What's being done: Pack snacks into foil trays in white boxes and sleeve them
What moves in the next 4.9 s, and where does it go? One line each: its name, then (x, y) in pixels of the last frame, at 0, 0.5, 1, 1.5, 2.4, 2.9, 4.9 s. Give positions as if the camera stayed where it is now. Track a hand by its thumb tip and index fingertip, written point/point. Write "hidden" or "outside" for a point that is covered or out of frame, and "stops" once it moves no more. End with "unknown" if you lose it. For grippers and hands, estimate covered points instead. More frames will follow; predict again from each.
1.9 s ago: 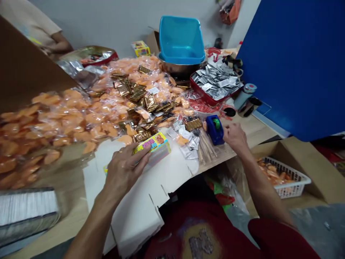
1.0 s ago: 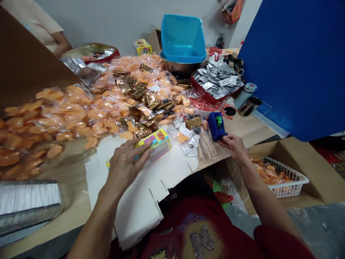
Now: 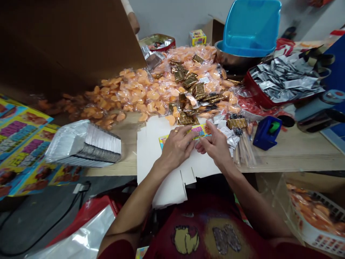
closed yellow printed snack box: (186, 135) (184, 133) (185, 134) (184, 133) (186, 136) (188, 134) outside
left hand: (194, 140)/(197, 135) (201, 130)/(196, 129) (201, 132)/(195, 127) (201, 133)/(195, 127) (172, 148)/(175, 143) (172, 143)/(176, 136) outside
right hand: (198, 138)/(205, 121) (198, 138)/(206, 119) (273, 137)/(272, 139) unknown

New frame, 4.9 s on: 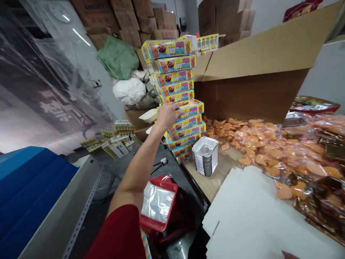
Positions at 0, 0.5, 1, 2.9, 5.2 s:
white folding box with yellow flaps: (259, 219) (259, 219) (273, 235) (258, 216) (250, 193)
left hand: (181, 110)/(178, 110) (231, 197)/(227, 189) (233, 194)/(232, 187) (244, 240)/(248, 228) (247, 214)/(239, 190)

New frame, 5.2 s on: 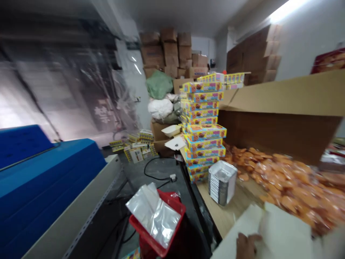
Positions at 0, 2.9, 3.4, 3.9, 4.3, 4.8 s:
white folding box with yellow flaps: (272, 237) (265, 227) (298, 223) (327, 254) (331, 258) (318, 241)

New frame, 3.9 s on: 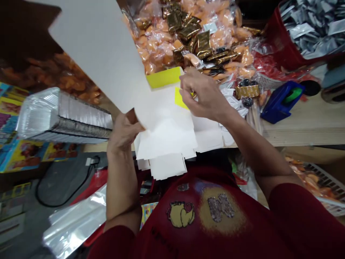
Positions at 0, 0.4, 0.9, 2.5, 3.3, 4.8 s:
white folding box with yellow flaps: (146, 97) (146, 96) (135, 91) (179, 124) (178, 118) (178, 109)
wrapped wooden stick: hidden hidden hidden hidden (253, 116) (201, 116)
left hand: (151, 117)/(147, 105) (136, 119)/(133, 101) (140, 115)/(115, 104) (158, 139)/(155, 131) (153, 118)/(145, 114) unknown
right hand: (182, 92)/(190, 96) (182, 97)/(192, 103) (161, 133)/(160, 137) (193, 115)/(192, 103) (260, 120)/(263, 121) (225, 105)/(218, 105)

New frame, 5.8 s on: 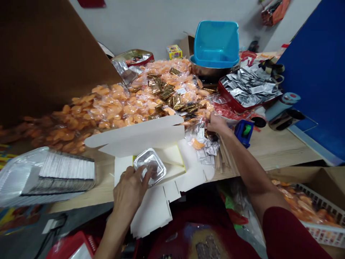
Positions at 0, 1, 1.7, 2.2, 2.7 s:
small foil tray: (149, 166) (159, 161) (159, 160) (159, 160) (157, 162)
left hand: (150, 171)/(147, 167) (166, 175)/(169, 168) stops
right hand: (208, 126)/(209, 118) (198, 125)/(199, 119) (224, 112)/(223, 108) (239, 96)/(237, 92) unknown

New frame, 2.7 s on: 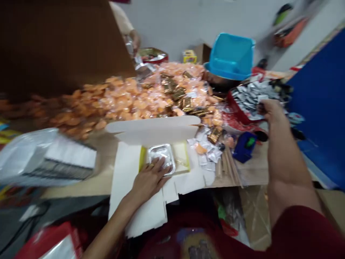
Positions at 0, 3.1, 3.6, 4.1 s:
small foil tray: (161, 160) (169, 159) (167, 158) (160, 161)
left hand: (169, 175)/(171, 167) (173, 179)/(173, 172) (169, 178)/(172, 173) (116, 198)/(105, 193)

